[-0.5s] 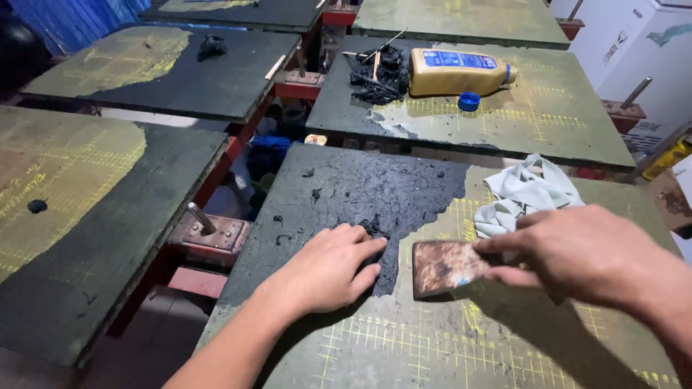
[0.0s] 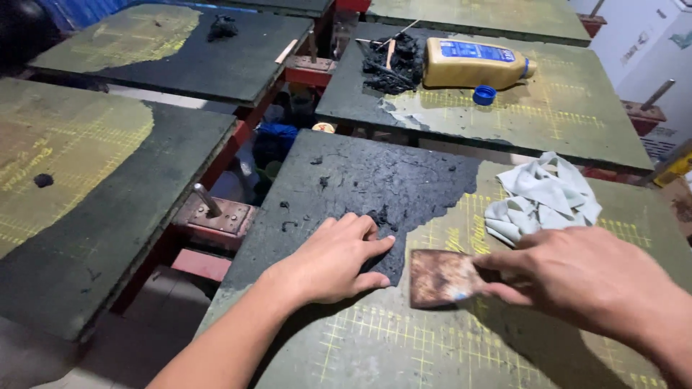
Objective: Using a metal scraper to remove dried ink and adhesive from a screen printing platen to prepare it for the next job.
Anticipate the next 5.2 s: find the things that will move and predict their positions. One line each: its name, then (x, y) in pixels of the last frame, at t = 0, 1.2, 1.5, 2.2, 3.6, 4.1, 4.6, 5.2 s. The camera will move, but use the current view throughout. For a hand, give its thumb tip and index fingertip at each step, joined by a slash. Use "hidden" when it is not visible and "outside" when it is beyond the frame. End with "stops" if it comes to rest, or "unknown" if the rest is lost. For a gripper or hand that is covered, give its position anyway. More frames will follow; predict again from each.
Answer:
rusty metal scraper: (450, 278) (438, 272) (440, 273) (437, 273) (443, 272) (463, 265) (444, 261) (442, 257)
left hand: (386, 282)/(392, 240) (391, 273)/(398, 242) (361, 246)/(393, 230) (372, 253)/(398, 237) (398, 275)/(407, 246) (393, 273)/(405, 256) (389, 271)/(397, 249) (395, 279)/(398, 252)
right hand: (477, 289)/(473, 264) (473, 295)/(482, 267) (474, 295)/(487, 267) (470, 292)/(485, 267) (474, 295)/(465, 245) (502, 280)/(494, 238) (478, 275)/(479, 251) (469, 273)/(467, 246)

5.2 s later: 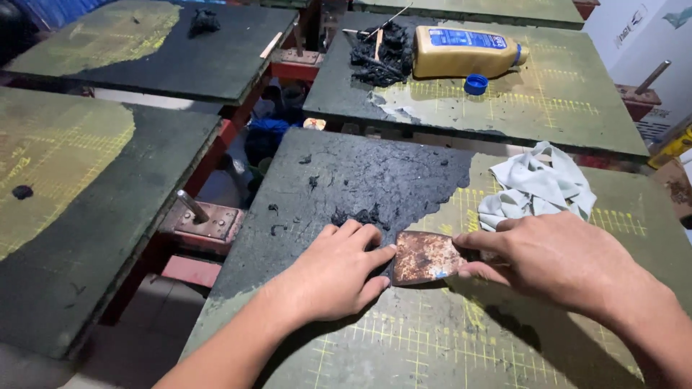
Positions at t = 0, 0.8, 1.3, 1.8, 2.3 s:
rusty metal scraper: (435, 257) (433, 279) (428, 275) (435, 277) (440, 283)
left hand: (388, 282)/(391, 253) (385, 285)/(394, 249) (395, 287)/(395, 252) (374, 261)/(397, 236) (379, 295)/(392, 282)
right hand: (462, 273)/(460, 245) (465, 301)/(488, 276) (459, 299)/(480, 270) (468, 300)/(482, 274) (494, 306)/(466, 268)

